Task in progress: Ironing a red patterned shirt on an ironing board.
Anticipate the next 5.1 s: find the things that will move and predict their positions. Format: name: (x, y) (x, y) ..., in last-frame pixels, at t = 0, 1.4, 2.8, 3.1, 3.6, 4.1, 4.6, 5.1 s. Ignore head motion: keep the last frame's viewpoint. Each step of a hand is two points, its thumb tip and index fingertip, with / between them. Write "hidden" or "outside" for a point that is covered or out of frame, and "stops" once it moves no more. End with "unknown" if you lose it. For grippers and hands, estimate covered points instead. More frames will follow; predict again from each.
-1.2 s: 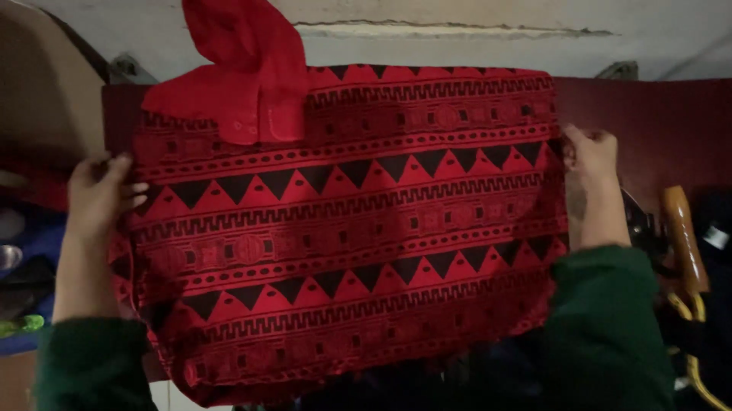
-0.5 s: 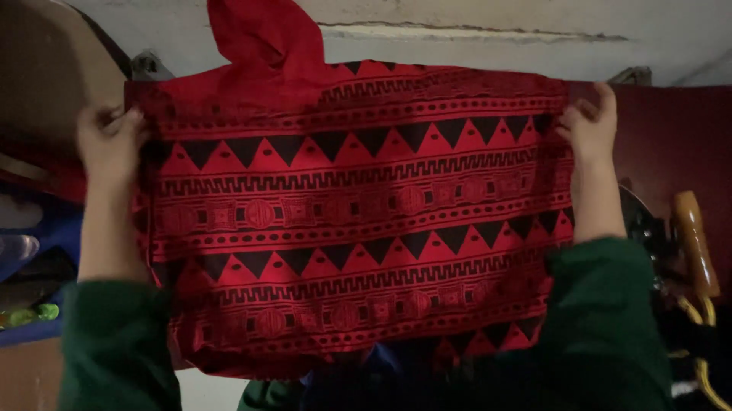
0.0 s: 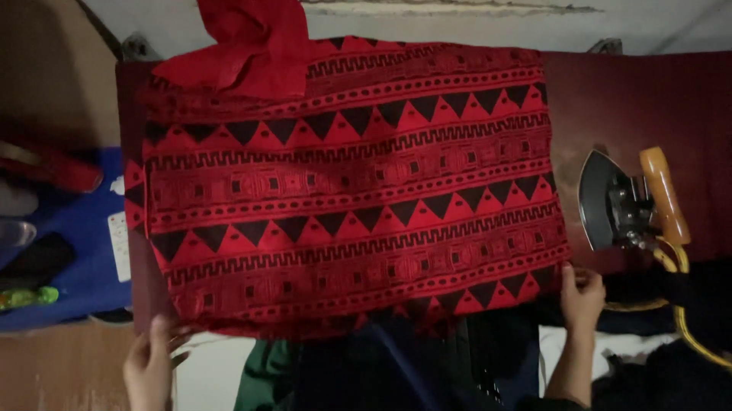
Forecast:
red patterned shirt: (352, 183) (340, 171) (340, 171) (340, 171) (340, 171) (347, 170) (356, 177) (340, 177)
iron with wooden handle: (631, 205) (631, 205) (631, 205) (631, 205) (625, 188) (610, 204) (355, 230) (319, 261)
left hand: (160, 321)/(171, 326) (119, 174)/(122, 167) (234, 203)/(195, 176) (226, 235)/(190, 207) (200, 270)/(171, 255) (206, 305)/(211, 300) (209, 308)/(214, 303) (133, 366)/(134, 356)
right hand: (567, 266)/(577, 273) (560, 153)/(570, 143) (499, 191)/(524, 169) (532, 230)/(559, 207) (637, 184)/(680, 160) (628, 179)/(652, 175) (341, 217)/(364, 196) (294, 280)/(310, 256)

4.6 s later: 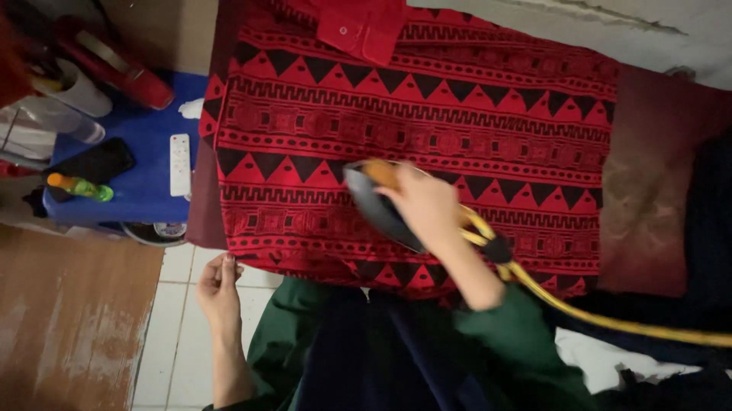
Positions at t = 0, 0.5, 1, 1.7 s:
iron with wooden handle: (395, 203) (352, 228) (613, 244) (650, 241)
left hand: (228, 258)/(232, 255) (149, 299)/(150, 290) (168, 276)/(170, 267) (145, 141)/(123, 124)
right hand: (377, 190)/(403, 173) (321, 244)/(339, 224) (612, 215)/(644, 229) (631, 166)/(669, 149)

